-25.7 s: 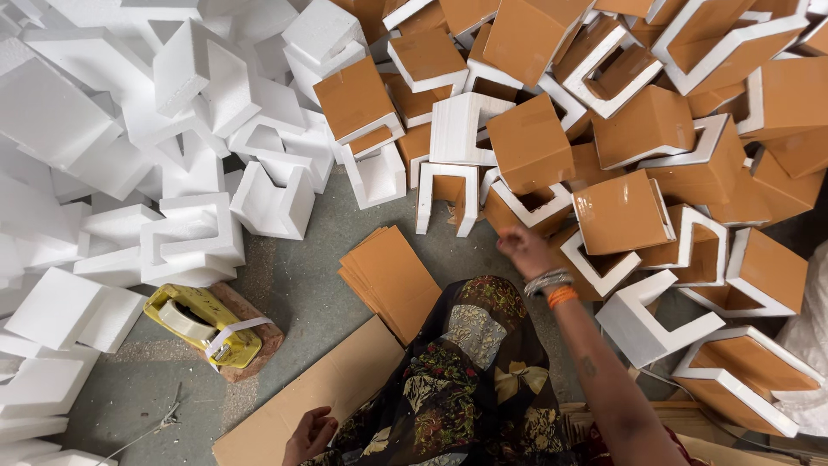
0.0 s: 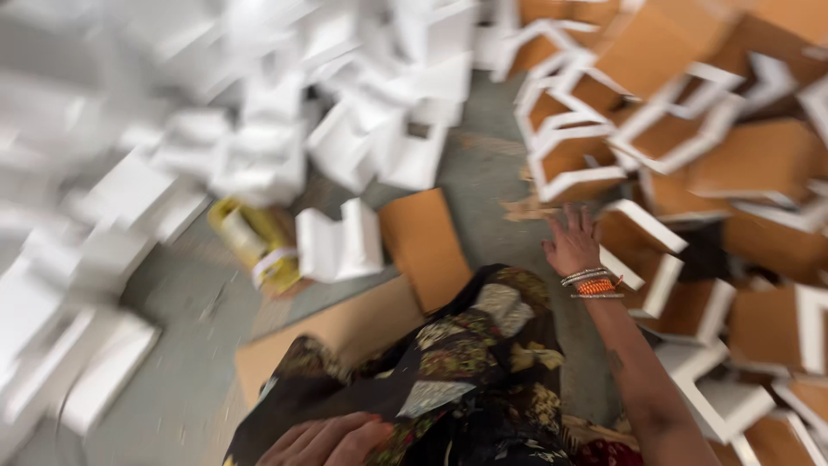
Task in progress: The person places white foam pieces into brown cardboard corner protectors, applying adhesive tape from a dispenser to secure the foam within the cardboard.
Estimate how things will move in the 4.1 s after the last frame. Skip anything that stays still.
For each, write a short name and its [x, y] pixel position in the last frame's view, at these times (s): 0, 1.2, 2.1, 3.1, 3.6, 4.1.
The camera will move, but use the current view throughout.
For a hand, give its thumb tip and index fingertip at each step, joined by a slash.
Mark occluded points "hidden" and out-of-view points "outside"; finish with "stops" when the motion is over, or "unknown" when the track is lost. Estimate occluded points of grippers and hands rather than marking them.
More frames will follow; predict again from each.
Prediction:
white U-shaped foam piece: [339, 243] [358, 334] [354, 339] [350, 330] [345, 342] [313, 333]
right hand: [543, 246]/[544, 215] [355, 307]/[333, 292] [347, 319]/[335, 301] [388, 234]/[392, 214] [422, 237]/[414, 200] [404, 304]/[399, 267]

